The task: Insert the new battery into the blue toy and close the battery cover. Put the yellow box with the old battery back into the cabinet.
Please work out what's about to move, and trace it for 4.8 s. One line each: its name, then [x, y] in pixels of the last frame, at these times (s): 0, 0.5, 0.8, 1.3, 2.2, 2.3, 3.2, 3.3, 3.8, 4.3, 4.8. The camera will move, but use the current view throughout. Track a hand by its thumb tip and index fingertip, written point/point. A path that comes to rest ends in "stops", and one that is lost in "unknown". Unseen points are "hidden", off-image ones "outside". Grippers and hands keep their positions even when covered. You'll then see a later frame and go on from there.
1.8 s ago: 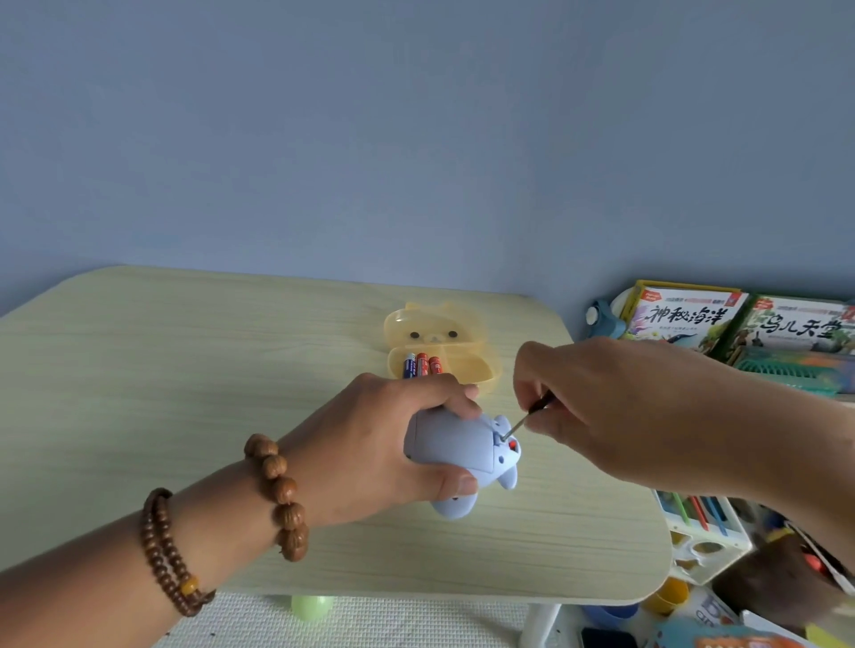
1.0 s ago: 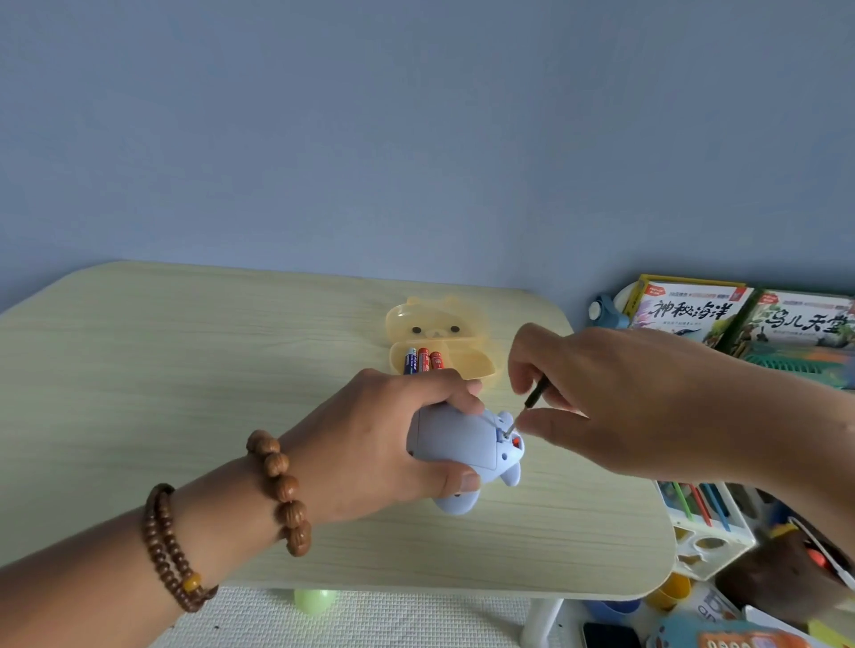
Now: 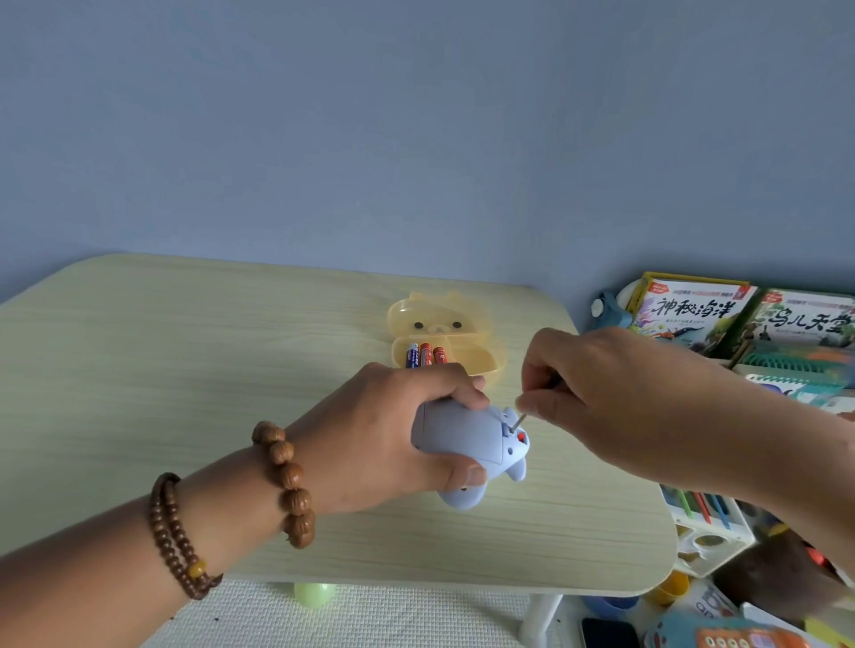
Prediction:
light blue airplane toy: [466, 441] [463, 438] [456, 437] [457, 441] [481, 425] [485, 427] [374, 247] [369, 253] [370, 273] stops
small black-handled screwdriver: [537, 399] [550, 399] [574, 393] [576, 426] hidden hidden [556, 414] stops
translucent yellow bear-face battery box: [444, 339] [444, 339] [444, 339] [444, 339] [444, 339] [444, 339] [444, 339] [444, 339] [444, 339] [444, 339] [443, 394]
left hand: [483, 473]/[486, 405] [483, 470]/[483, 402] [477, 471]/[480, 404] [474, 474]/[475, 406] [460, 494]/[491, 317] [459, 467]/[491, 358] [349, 263]/[358, 222] [342, 271]/[353, 233] [342, 294]/[353, 256] [395, 328]/[394, 310] [398, 432]/[398, 412]
right hand: [507, 386]/[535, 391] [513, 401]/[535, 420] [515, 390]/[546, 411] [552, 405]/[564, 421] [528, 396]/[508, 437] [541, 393]/[517, 449] [384, 272]/[388, 226] [379, 276]/[386, 234] [382, 296]/[390, 262] [469, 358]/[468, 342] [475, 450]/[469, 443]

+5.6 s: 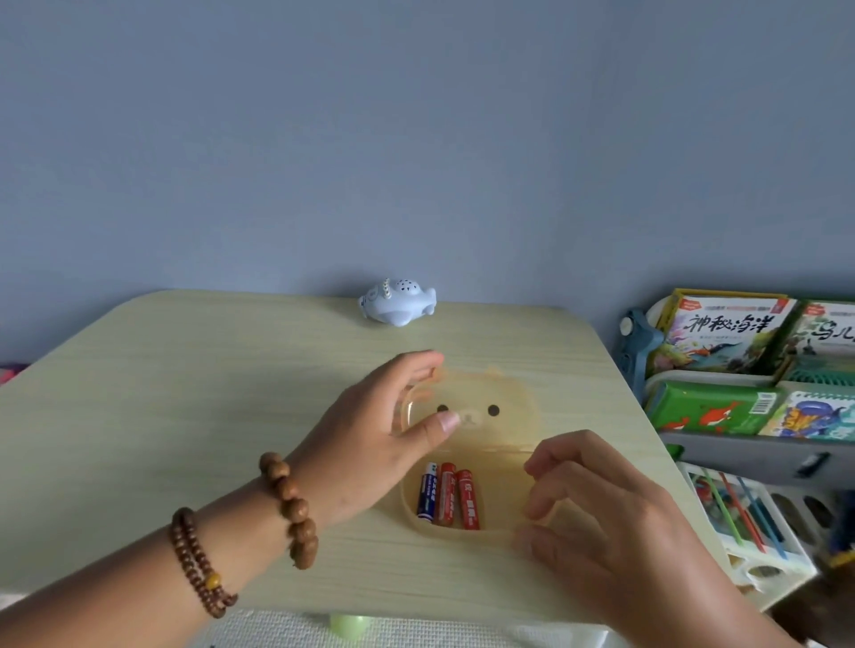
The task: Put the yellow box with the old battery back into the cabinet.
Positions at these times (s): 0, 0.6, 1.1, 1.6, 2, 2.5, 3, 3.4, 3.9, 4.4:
small black-handled screwdriver: [593, 441] [593, 441] [593, 441] [593, 441] [593, 441] [593, 441] [622, 428] outside hidden hidden
translucent yellow bear-face battery box: [470, 461] [483, 487] [479, 490] [491, 478] [483, 493] [457, 401] [449, 352] hidden hidden hidden
left hand: [456, 417]/[446, 355] [440, 511]/[450, 458] [445, 528]/[458, 470] [457, 486]/[474, 421] [483, 548]/[483, 457] [455, 443]/[454, 356] [432, 415]/[442, 315] unknown
right hand: [517, 545]/[540, 520] [516, 583]/[515, 440] [516, 535]/[507, 466] [504, 551]/[498, 435] [506, 540]/[498, 459] [509, 480]/[533, 359] [611, 439]/[619, 441] outside unknown

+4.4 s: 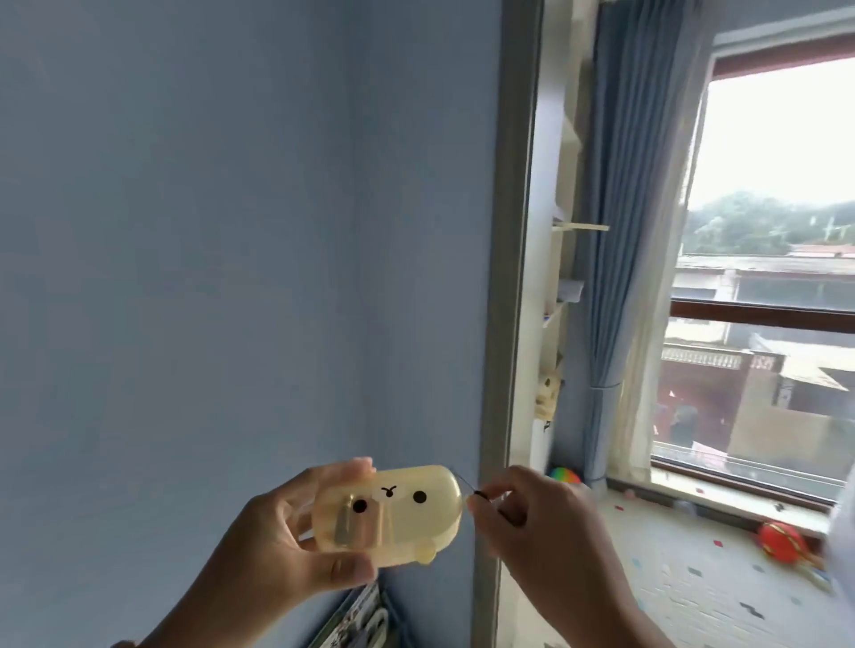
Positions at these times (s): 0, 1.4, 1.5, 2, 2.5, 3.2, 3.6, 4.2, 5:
small black-handled screwdriver: [480, 494] [808, 366] [800, 359] [793, 331] [750, 315] [649, 294] [607, 287] [581, 286] [558, 296]
translucent yellow bear-face battery box: [387, 516] [725, 341] [724, 335] [727, 314] [706, 298] [628, 286] [594, 288] [571, 294] [556, 300]
left hand: [381, 588]/[373, 472] [725, 351]/[713, 325] [724, 344]/[713, 320] [724, 324]/[719, 304] [711, 302]/[697, 292] [634, 290]/[619, 283] [602, 293]/[587, 285] [575, 295]/[561, 287] [557, 301]/[546, 292]
right hand: [473, 501]/[477, 511] [799, 367]/[809, 371] [792, 360]/[802, 364] [788, 330]/[794, 335] [745, 315]/[750, 319] [646, 296]/[649, 298] [603, 292]/[607, 293] [576, 288]/[577, 292] [554, 299]/[552, 300]

